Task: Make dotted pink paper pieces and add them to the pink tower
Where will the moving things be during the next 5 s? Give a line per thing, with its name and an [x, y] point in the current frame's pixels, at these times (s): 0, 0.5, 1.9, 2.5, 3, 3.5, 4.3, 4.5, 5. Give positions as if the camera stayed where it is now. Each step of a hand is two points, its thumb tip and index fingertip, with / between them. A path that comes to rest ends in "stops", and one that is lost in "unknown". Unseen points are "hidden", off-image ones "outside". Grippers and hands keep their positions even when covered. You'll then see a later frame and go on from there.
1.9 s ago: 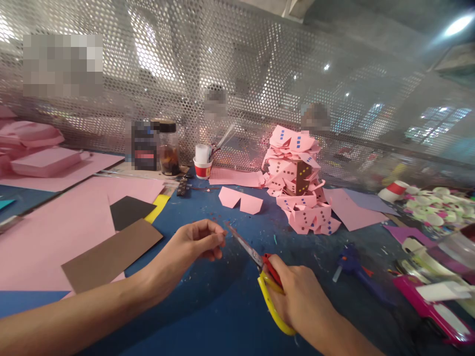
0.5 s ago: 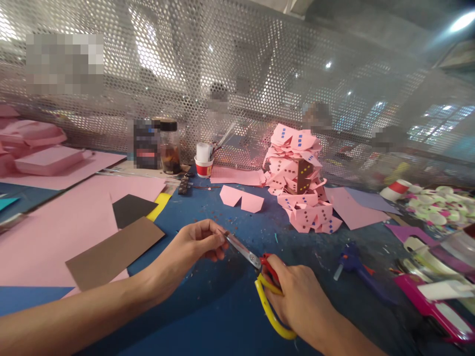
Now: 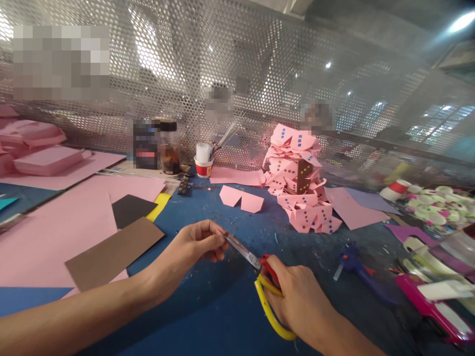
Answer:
red and yellow scissors: [262, 268] [262, 268] [264, 267] [265, 262] [267, 260] [270, 256] [277, 247] [286, 244] [295, 242]
left hand: [228, 236]/[224, 241] [229, 236]/[225, 239] [230, 234]/[226, 241] [228, 233]/[226, 238] [220, 221]/[218, 224] [207, 215]/[215, 212] [202, 208]/[206, 206] stops
right hand: [268, 283]/[264, 272] [268, 283]/[264, 275] [267, 278]/[265, 277] [267, 273]/[265, 270] [270, 271]/[268, 268] [272, 264]/[269, 255] [281, 259]/[287, 250] [292, 255]/[300, 251] [302, 251]/[311, 249]

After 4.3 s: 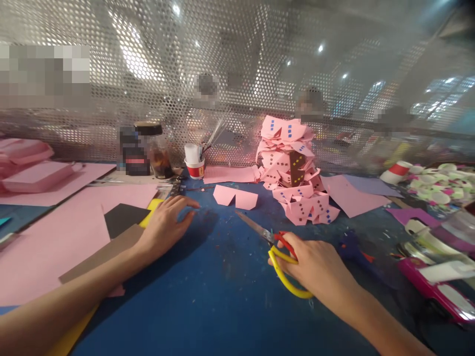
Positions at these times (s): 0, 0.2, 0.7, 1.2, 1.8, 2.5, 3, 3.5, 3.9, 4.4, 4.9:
red and yellow scissors: [273, 242] [282, 238] [291, 235] [289, 234] [296, 238] stops
plain pink paper glasses: [235, 197] [235, 197] [235, 197] [235, 197] [235, 197] [234, 196] [222, 203] [217, 224] [234, 255] [237, 278] [234, 290]
left hand: [194, 210]/[199, 207] [194, 210]/[200, 207] [193, 213]/[199, 211] [198, 220]/[204, 219] [192, 216]/[200, 209] [191, 216]/[199, 210] [194, 209]/[193, 187] [202, 227]/[210, 225] [210, 240]/[216, 247] [219, 258]/[229, 253] [225, 246]/[226, 247]
right hand: [278, 255]/[284, 245] [288, 249]/[297, 245] [299, 245]/[308, 241] [301, 242]/[303, 236] [258, 212]/[253, 210] [243, 194]/[238, 188] [239, 197]/[229, 198] [234, 222]/[227, 220] [254, 205]/[246, 205] [238, 240]/[233, 240] [233, 242]/[231, 246]

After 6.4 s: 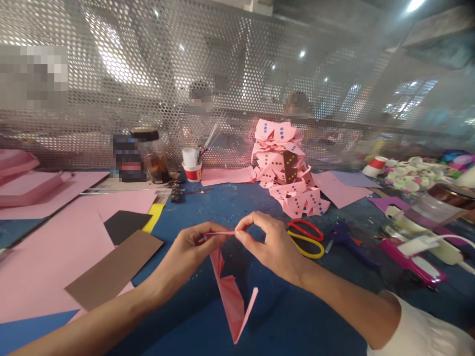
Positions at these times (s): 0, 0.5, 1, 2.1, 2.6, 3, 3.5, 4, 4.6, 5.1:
plain pink paper glasses: [226, 285] [197, 302] [189, 307] outside [202, 351] [199, 354] [199, 353] [198, 353] [197, 349] [198, 346]
left hand: [229, 234]/[233, 235] [235, 246]/[241, 255] [236, 252]/[242, 257] [255, 266]/[254, 271] [252, 261]/[251, 264] [251, 264]/[248, 268] [248, 264]/[247, 268] [251, 267]/[250, 269] [251, 266]/[247, 266] [248, 266]/[246, 265]
right hand: [240, 232]/[239, 234] [236, 239]/[238, 240] [233, 241]/[236, 244] [255, 254]/[253, 258] [255, 256]/[253, 261] [253, 261]/[250, 266] [254, 263]/[248, 269] [249, 262]/[254, 266] stops

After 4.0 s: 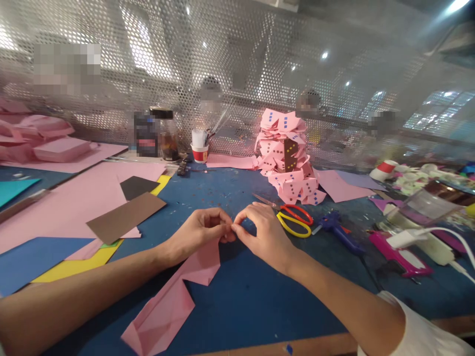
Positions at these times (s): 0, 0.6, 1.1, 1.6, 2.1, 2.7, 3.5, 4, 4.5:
plain pink paper glasses: [182, 278] [181, 277] [182, 275] [190, 263] [196, 257] [200, 260] [206, 259] stops
left hand: [236, 225]/[235, 229] [236, 226]/[234, 227] [234, 226]/[232, 226] [224, 224]/[230, 225] stops
right hand: [235, 224]/[239, 227] [236, 223]/[239, 228] [237, 224]/[239, 227] [245, 219]/[244, 228] [242, 220]/[244, 226] stops

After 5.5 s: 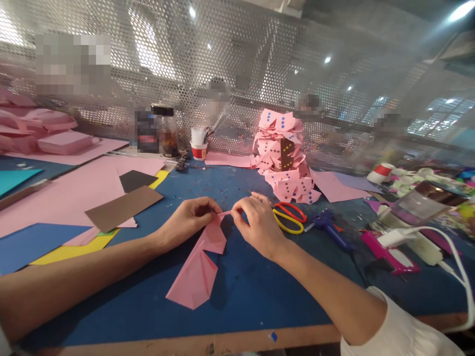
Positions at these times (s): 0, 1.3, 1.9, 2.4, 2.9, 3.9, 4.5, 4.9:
plain pink paper glasses: [201, 250] [198, 249] [192, 248] [188, 261] [198, 231] [204, 208] [206, 201] [208, 199]
left hand: [219, 215]/[222, 215] [217, 214]/[220, 213] [214, 211]/[219, 205] [211, 211]/[217, 204] [197, 200]/[205, 190] [217, 227]/[214, 233] [217, 225]/[217, 224] [216, 224]/[218, 222]
right hand: [237, 210]/[235, 215] [236, 207]/[235, 209] [190, 278]/[193, 262] [189, 266]/[194, 234] [209, 239]/[211, 237] [224, 218]/[225, 218] [224, 216]/[226, 211] [225, 215]/[224, 219]

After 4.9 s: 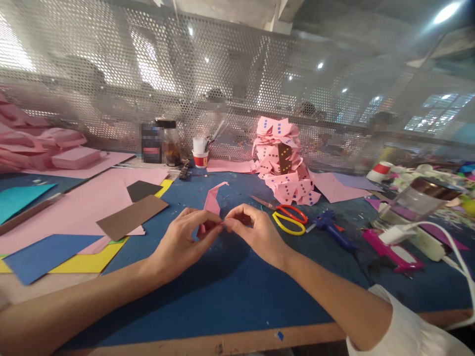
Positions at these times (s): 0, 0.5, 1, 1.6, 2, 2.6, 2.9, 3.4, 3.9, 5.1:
right hand: [228, 219]/[227, 222] [226, 221]/[226, 226] [228, 223]/[226, 222] [225, 227]/[225, 224] [227, 226]/[226, 225] [227, 227]/[227, 228] [227, 226]/[228, 229] [227, 228]/[227, 230] stops

